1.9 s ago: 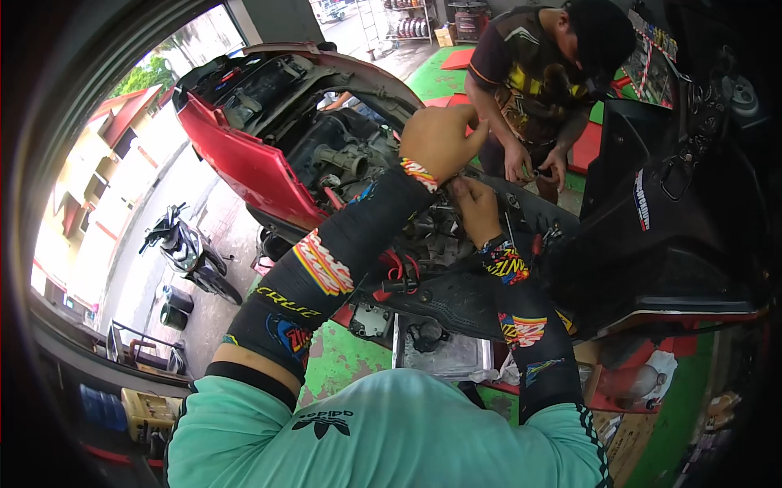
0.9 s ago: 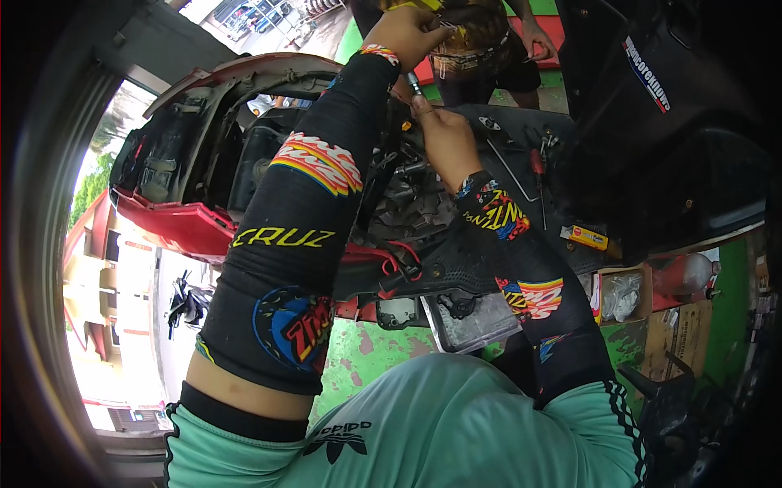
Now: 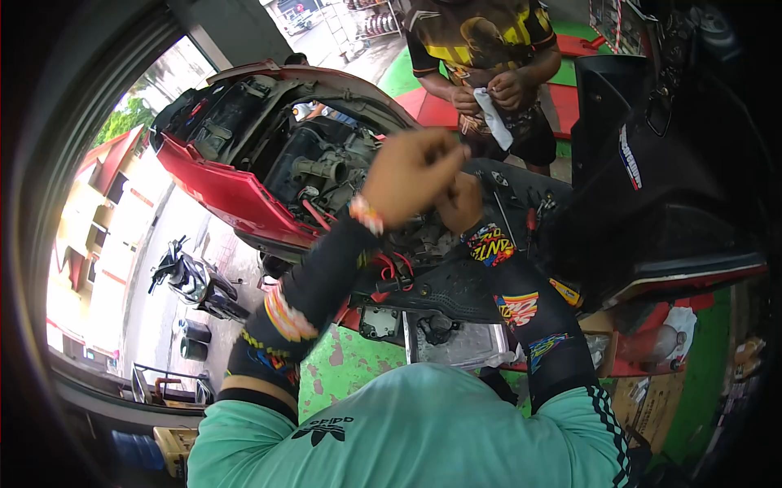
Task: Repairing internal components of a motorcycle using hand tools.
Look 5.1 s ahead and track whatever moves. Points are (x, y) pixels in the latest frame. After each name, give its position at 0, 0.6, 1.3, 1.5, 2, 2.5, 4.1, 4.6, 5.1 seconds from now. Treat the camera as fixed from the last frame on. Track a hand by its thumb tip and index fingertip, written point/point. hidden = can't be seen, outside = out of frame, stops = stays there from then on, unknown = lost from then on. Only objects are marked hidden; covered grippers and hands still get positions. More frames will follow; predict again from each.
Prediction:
ratchet wrench with socket extension: (435, 147) (427, 168) (430, 138) (434, 132) (429, 134) (436, 187) (458, 169) (450, 179) (452, 188)
left hand: (465, 160)/(457, 163) (449, 104)/(433, 111) (461, 81)/(442, 82) (466, 78)/(446, 78) (473, 87)/(455, 91) (469, 152)/(456, 153) (496, 143)/(478, 138) (460, 159)/(460, 147) (473, 183)/(464, 176)
right hand: (429, 183)/(437, 187) (424, 172)/(430, 181) (432, 147)/(438, 174) (435, 142)/(440, 174) (436, 143)/(440, 176) (440, 184)/(453, 202) (460, 176)/(453, 198) (456, 183)/(452, 198) (446, 208)/(452, 206)

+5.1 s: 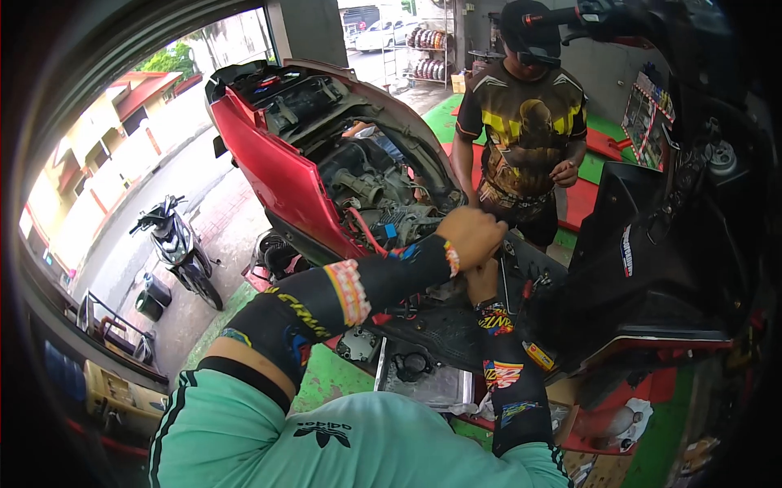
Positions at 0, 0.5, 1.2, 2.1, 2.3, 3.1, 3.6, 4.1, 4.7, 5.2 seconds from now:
ratchet wrench with socket extension: (472, 244) (472, 253) (483, 231) hidden hidden (474, 239) (480, 228) (484, 229) (485, 228) (480, 210)
left hand: (496, 244)/(491, 236) (498, 227)/(494, 218) (507, 226)/(496, 215) (469, 266)/(475, 254) (485, 261)/(479, 250) (515, 216)/(491, 212) (516, 218)/(502, 210) (519, 225)/(502, 217) (518, 226)/(502, 215) (512, 189)/(500, 179)
right hand: (461, 260)/(465, 260) (473, 245)/(463, 257) (482, 234)/(467, 255) (450, 264)/(461, 259) (454, 263)/(462, 263) (471, 242)/(460, 255) (478, 236)/(467, 259) (480, 242)/(468, 256) (481, 239)/(467, 254) (472, 209)/(478, 228)

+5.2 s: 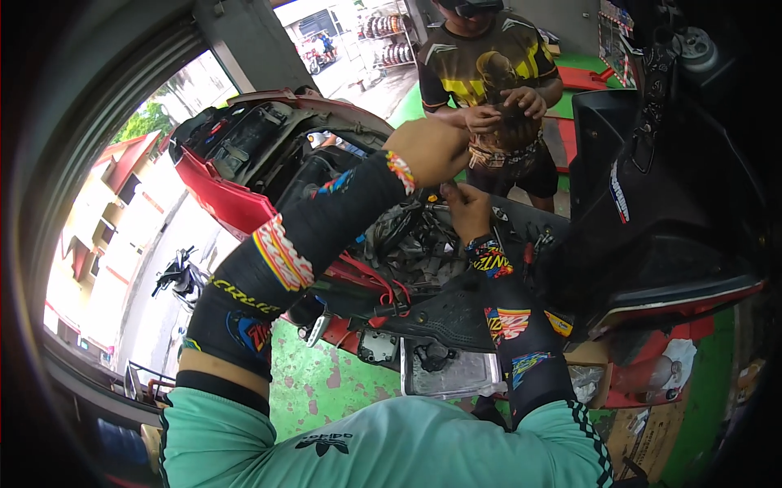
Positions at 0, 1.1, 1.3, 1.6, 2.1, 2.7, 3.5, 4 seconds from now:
ratchet wrench with socket extension: (447, 187) (432, 205) (443, 161) (438, 157) (440, 168) (460, 164) hidden hidden
left hand: (468, 156)/(453, 150) (441, 164)/(429, 156) (412, 172)/(405, 164) (401, 158)/(391, 147) (456, 106)/(446, 111) (487, 125)/(480, 124) (479, 173)/(463, 164) (454, 200)/(448, 190)
right hand: (442, 187)/(455, 204) (435, 210)/(449, 210) (443, 183)/(444, 203) (447, 168)/(445, 198) (439, 174)/(437, 192) (460, 175)/(447, 193) (445, 192)/(453, 195) (437, 195)/(449, 201)

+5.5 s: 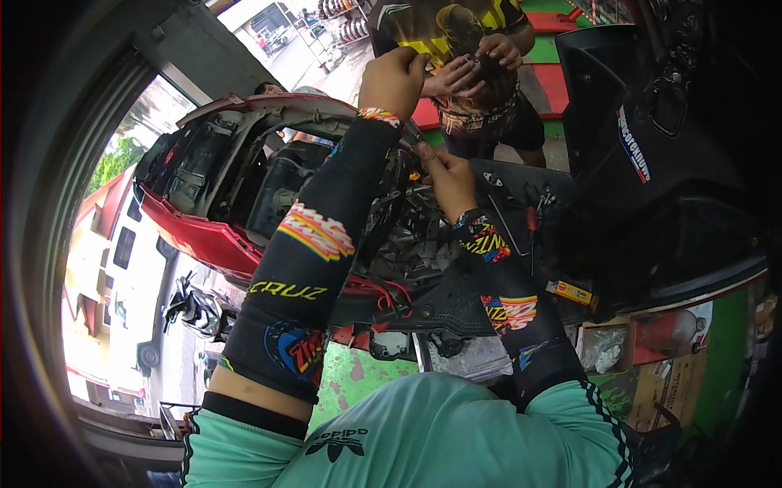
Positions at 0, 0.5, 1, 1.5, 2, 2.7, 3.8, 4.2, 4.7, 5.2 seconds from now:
ratchet wrench with socket extension: (412, 138) (421, 143) (427, 153) (426, 150) (431, 139) (440, 139) (441, 172) (434, 168) (425, 166) (421, 162)
left hand: (426, 58)/(418, 61) (442, 89)/(426, 91) (446, 120)/(427, 116) (448, 126)/(429, 117) (458, 123)/(443, 113) (472, 120)/(468, 113) (437, 156)/(428, 142) (420, 158)/(414, 148) (425, 142)/(410, 141) (427, 144)/(415, 137)
right hand: (422, 149)/(425, 174) (428, 145)/(420, 164) (429, 154)/(422, 168) (431, 149)/(427, 165) (436, 146)/(430, 164) (445, 148)/(435, 164) (424, 167)/(430, 168) (420, 169)/(419, 169) (427, 162)/(423, 172) (426, 155)/(427, 168)

